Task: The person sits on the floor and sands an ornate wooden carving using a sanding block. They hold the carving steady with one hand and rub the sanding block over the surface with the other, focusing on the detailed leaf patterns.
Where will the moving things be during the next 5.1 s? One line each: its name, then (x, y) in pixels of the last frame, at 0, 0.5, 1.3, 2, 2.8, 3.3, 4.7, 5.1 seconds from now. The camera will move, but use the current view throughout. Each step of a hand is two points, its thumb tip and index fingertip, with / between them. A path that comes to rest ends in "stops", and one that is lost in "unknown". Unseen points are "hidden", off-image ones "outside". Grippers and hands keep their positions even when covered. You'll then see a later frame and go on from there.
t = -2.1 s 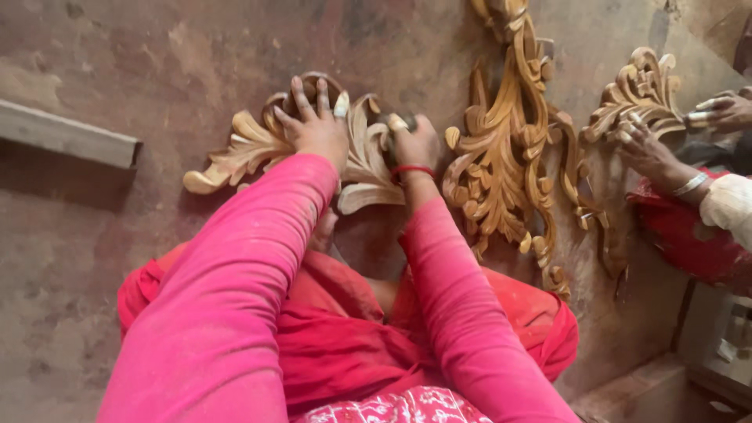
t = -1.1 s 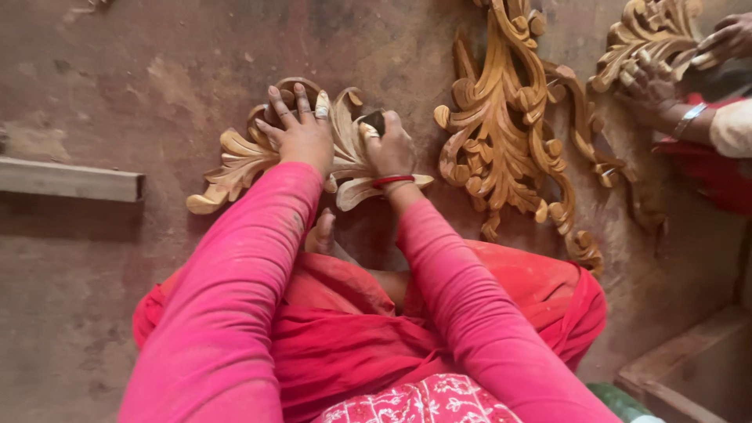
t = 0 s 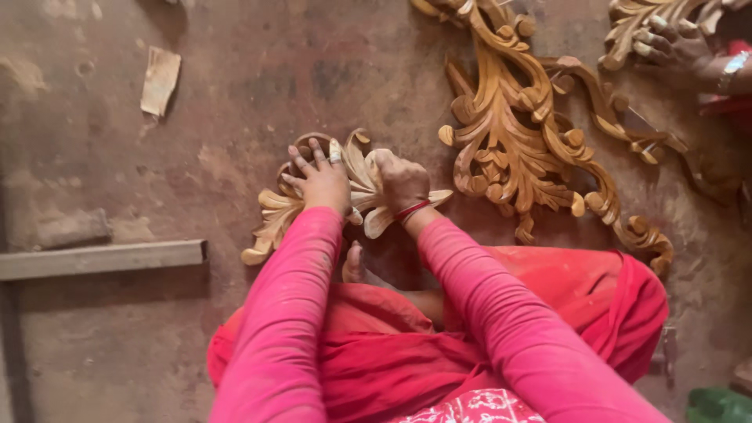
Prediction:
dark sanding block: (395, 181) (397, 199) (378, 149) (389, 162) (403, 177) (431, 170) hidden (395, 147)
pale leaf-pattern wooden carving: (335, 196) (355, 193) (358, 186) (365, 180) (371, 185) (353, 179) (349, 178) (339, 184)
left hand: (346, 189)/(333, 135) (390, 168)/(381, 170) (384, 157)/(370, 156) (386, 152)/(369, 136) (396, 137)/(403, 155) (380, 168)/(358, 112) (368, 170)/(364, 134) (363, 175)/(358, 133)
right hand: (378, 164)/(378, 156) (413, 171)/(409, 149) (417, 169)/(423, 147) (418, 167)/(425, 146) (420, 169)/(433, 151) (415, 157)/(428, 153) (408, 168)/(405, 158) (388, 151)/(402, 139)

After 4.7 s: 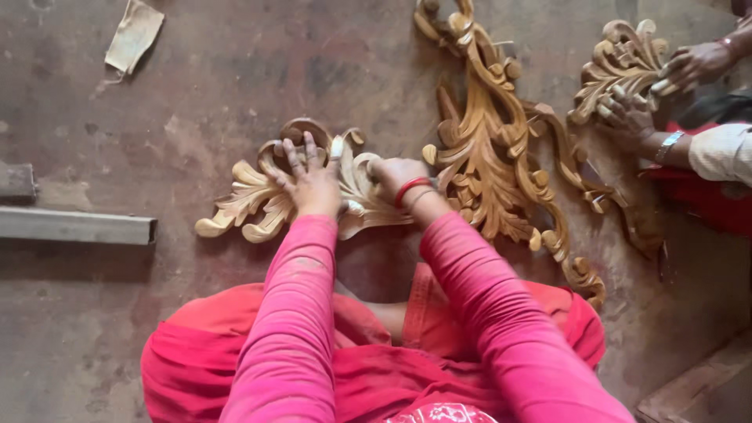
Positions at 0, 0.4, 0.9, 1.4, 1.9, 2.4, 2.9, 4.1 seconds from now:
dark sanding block: hidden (368, 164) (371, 167) (374, 169) (370, 184) (369, 185) (370, 188) (372, 191)
pale leaf-pattern wooden carving: (315, 188) (304, 192) (307, 191) (303, 195) (299, 197) stops
left hand: (336, 183)/(337, 146) (331, 187)/(333, 143) (340, 198)/(332, 145) (332, 211)/(334, 151) (323, 206)/(338, 153) (319, 196)/(338, 153) stops
right hand: (378, 187)/(375, 177) (360, 167)/(376, 158) (370, 182)/(378, 176) (363, 177)/(373, 162) (357, 193)/(368, 184) (356, 192)/(365, 182) (360, 197)/(369, 189) (362, 196)/(376, 189)

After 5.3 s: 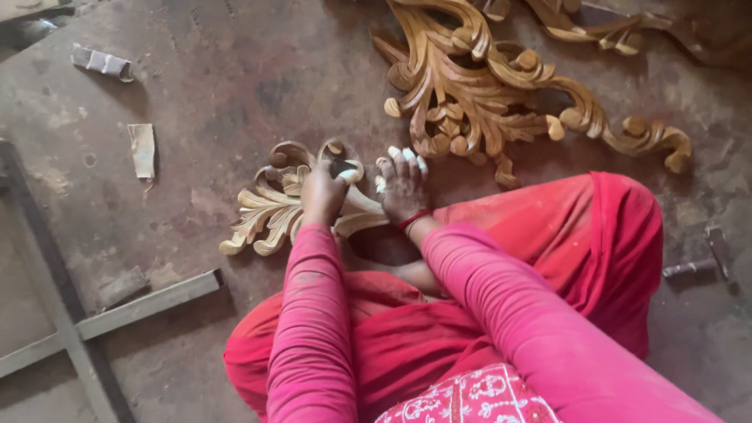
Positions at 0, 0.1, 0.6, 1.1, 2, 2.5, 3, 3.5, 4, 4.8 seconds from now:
dark sanding block: (341, 169) (348, 169) (349, 169) (347, 158) (304, 185) (308, 162) (309, 163) (309, 163) (317, 158) (326, 167)
pale leaf-pattern wooden carving: (317, 202) (314, 200) (319, 200) (317, 193) (308, 190) (297, 203) (295, 200) (293, 206) (294, 199) (306, 213)
left hand: (354, 174)/(336, 163) (356, 178)/(337, 171) (360, 169)/(341, 171) (357, 162)/(340, 161) (313, 165)/(303, 166) (317, 160)/(302, 167) (315, 152)/(303, 159) (323, 165)/(311, 167) (325, 159)/(313, 163) (313, 137)/(315, 148)
right hand: (377, 179)/(381, 159) (377, 180)/(381, 158) (377, 184)/(380, 161) (376, 182)/(379, 159) (373, 179)/(376, 160) (338, 225)/(342, 178) (340, 225)/(339, 182) (334, 229)/(339, 181) (337, 227)/(341, 180) (347, 200)/(355, 167)

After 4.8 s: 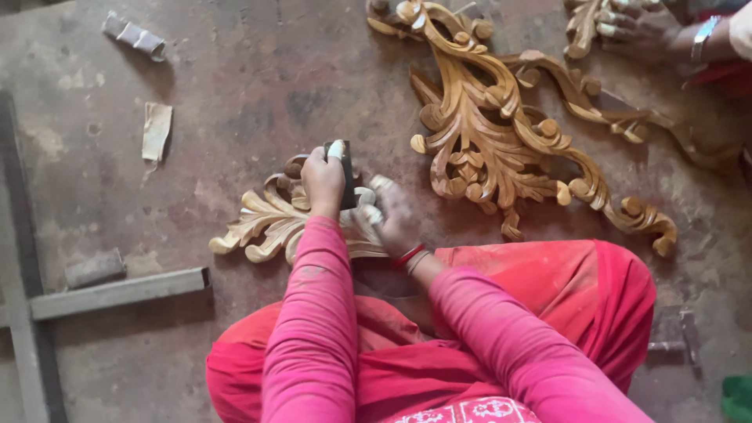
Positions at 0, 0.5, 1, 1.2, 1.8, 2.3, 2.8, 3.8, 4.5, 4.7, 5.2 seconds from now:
dark sanding block: (342, 173) (368, 184) (341, 167) (346, 172) (352, 187) (349, 160) (348, 183) (349, 182) (330, 201) (331, 203) (326, 198)
left hand: (336, 141)/(334, 152) (319, 178)/(307, 159) (326, 235)/(309, 172) (323, 226)/(308, 171) (318, 198)/(312, 173) (323, 218)/(310, 174) (322, 217)/(310, 174) (318, 197)/(311, 166) (322, 204)/(305, 166) (318, 197)/(312, 170) (319, 190)/(309, 171)
right hand: (362, 208)/(373, 178) (369, 203)/(371, 166) (349, 190)/(344, 166) (350, 188)/(344, 163) (355, 190)/(346, 164) (357, 189)/(353, 164) (357, 194)/(352, 177) (354, 190)/(348, 171) (338, 212)/(332, 193) stops

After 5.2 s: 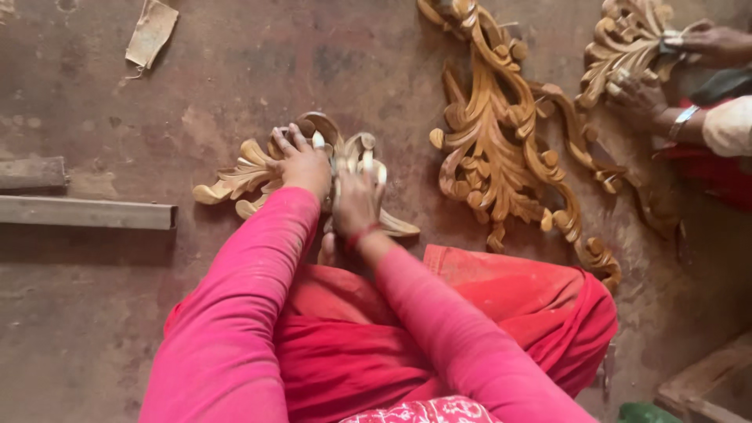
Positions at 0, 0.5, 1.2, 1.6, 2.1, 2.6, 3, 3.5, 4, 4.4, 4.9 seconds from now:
dark sanding block: (336, 167) (340, 166) (344, 166) (363, 146) (358, 149) (354, 151) (351, 183) (354, 189) (430, 189) (391, 154) (385, 142)
pale leaf-pattern wooden carving: (309, 176) (333, 189) (344, 167) (345, 164) (348, 166) (341, 169) (339, 187) (373, 192) (348, 198) (325, 180) (326, 171)
left hand: (322, 158)/(315, 137) (340, 156)/(333, 147) (355, 162)/(339, 158) (363, 149)/(356, 143) (370, 148)/(355, 144) (363, 135)/(348, 140) (397, 169)/(379, 167) (371, 180)/(356, 176) (403, 137)/(395, 160) (331, 180)/(335, 132) (341, 148)/(346, 128)
right hand: (339, 186)/(338, 169) (393, 198)/(393, 180) (385, 181)/(400, 154) (382, 177)/(399, 152) (382, 181)/(398, 153) (381, 183)/(396, 156) (384, 209)/(397, 182) (398, 215)/(409, 191) (433, 183)/(428, 173) (382, 155)/(394, 144) (375, 141)/(385, 136)

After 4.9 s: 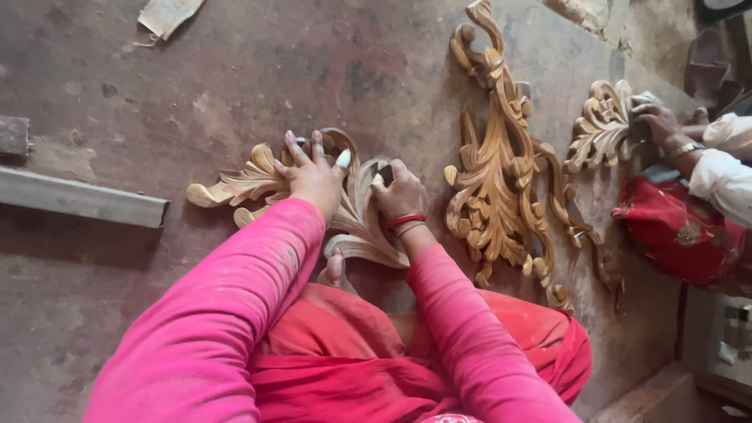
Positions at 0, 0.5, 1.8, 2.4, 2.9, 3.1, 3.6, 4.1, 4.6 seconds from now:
dark sanding block: (385, 176) (382, 170) (398, 216) (349, 197) (378, 173) (376, 165) (366, 181) (356, 197) (390, 183)
pale leaf-pattern wooden carving: (315, 194) (312, 189) (329, 214) (355, 209) (358, 200) (355, 195) (340, 211) (370, 221) (362, 217)
left hand: (338, 173)/(347, 152) (324, 195)/(345, 154) (376, 192)/(352, 175) (369, 169)/(362, 169) (386, 175)/(371, 168) (386, 173)/(370, 169) (393, 187)/(370, 185) (382, 212)/(366, 203) (407, 185)/(391, 179)
right hand: (375, 173)/(386, 170) (373, 168)/(384, 163) (404, 208)/(419, 180) (393, 217)/(414, 196) (391, 212)/(416, 192) (388, 213)/(413, 191) (388, 234)/(408, 210) (383, 252)/(411, 226) (401, 242)/(423, 221)

